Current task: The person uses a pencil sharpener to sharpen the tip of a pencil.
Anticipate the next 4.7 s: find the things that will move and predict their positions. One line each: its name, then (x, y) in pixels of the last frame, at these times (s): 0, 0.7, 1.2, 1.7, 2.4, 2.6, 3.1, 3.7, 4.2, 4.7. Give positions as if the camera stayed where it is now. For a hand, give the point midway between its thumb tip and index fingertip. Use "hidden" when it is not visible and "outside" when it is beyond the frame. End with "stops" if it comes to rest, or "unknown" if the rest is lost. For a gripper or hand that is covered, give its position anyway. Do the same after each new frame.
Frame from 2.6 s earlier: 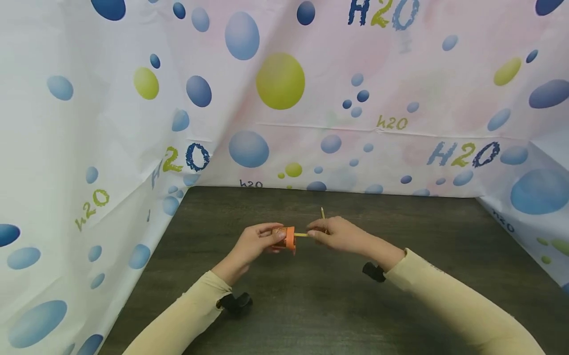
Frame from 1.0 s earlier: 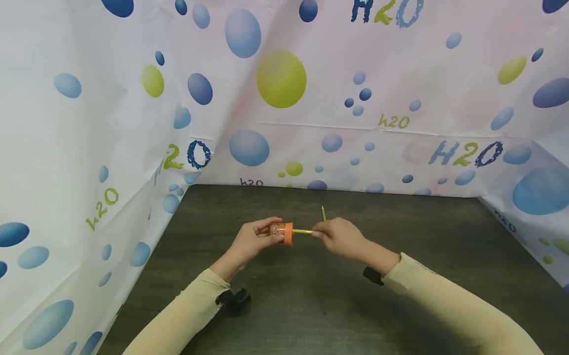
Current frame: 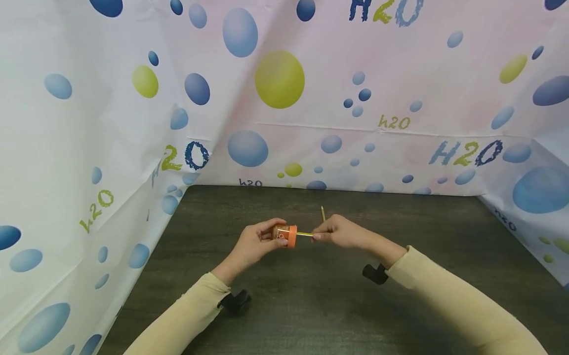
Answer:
orange pencil sharpener: (285, 236) (288, 238) (287, 240) (286, 238) (280, 237) (283, 237) (284, 238) (282, 236) (280, 237) (257, 223)
yellow pencil: (311, 235) (312, 233) (312, 238) (311, 234) (304, 232) (307, 234) (310, 243) (309, 234) (308, 241) (322, 239)
left hand: (286, 232) (286, 233) (286, 233) (285, 232) (279, 229) (283, 231) (285, 233) (280, 229) (280, 236) (260, 223)
right hand: (311, 240) (313, 238) (311, 245) (313, 236) (306, 232) (309, 233) (309, 248) (310, 237) (310, 246) (326, 245)

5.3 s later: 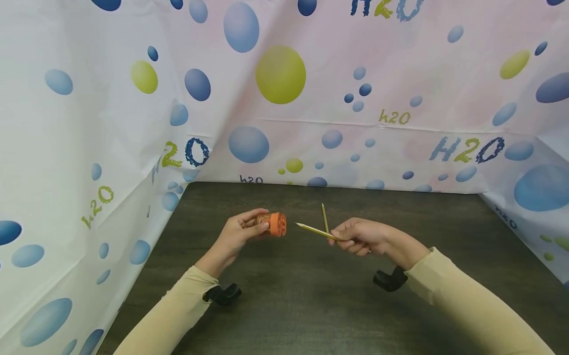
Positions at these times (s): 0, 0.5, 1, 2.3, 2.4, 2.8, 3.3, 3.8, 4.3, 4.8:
orange pencil sharpener: (271, 224) (266, 223) (260, 223) (250, 225) stops
yellow pencil: (325, 234) (328, 233) (331, 228) (326, 207) (325, 207) (323, 202) (317, 204) (310, 198) (302, 199) (296, 205)
left hand: (267, 218) (263, 217) (254, 217) (245, 219) stops
right hand: (332, 241) (336, 241) (338, 237) (321, 205) (320, 204) (317, 201) (310, 199) (304, 197) (297, 197) (292, 203)

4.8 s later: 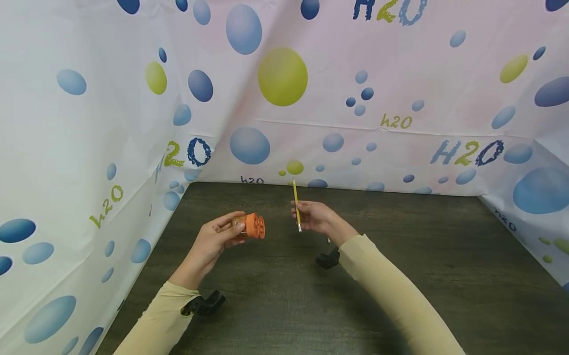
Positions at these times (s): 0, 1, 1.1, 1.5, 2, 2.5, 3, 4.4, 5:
orange pencil sharpener: (249, 226) (249, 225) (249, 226) (248, 227) (248, 227) (247, 227) (249, 225) (255, 210) (254, 214)
yellow pencil: (297, 205) (292, 220) (292, 220) (292, 220) (289, 221) (289, 221) (291, 221) stops
left hand: (242, 219) (242, 219) (242, 219) (242, 219) (242, 220) (240, 220) (242, 220) (252, 212) (250, 217)
right hand: (293, 203) (291, 219) (291, 219) (290, 220) (287, 222) (288, 224) (283, 239) (286, 249) (285, 252)

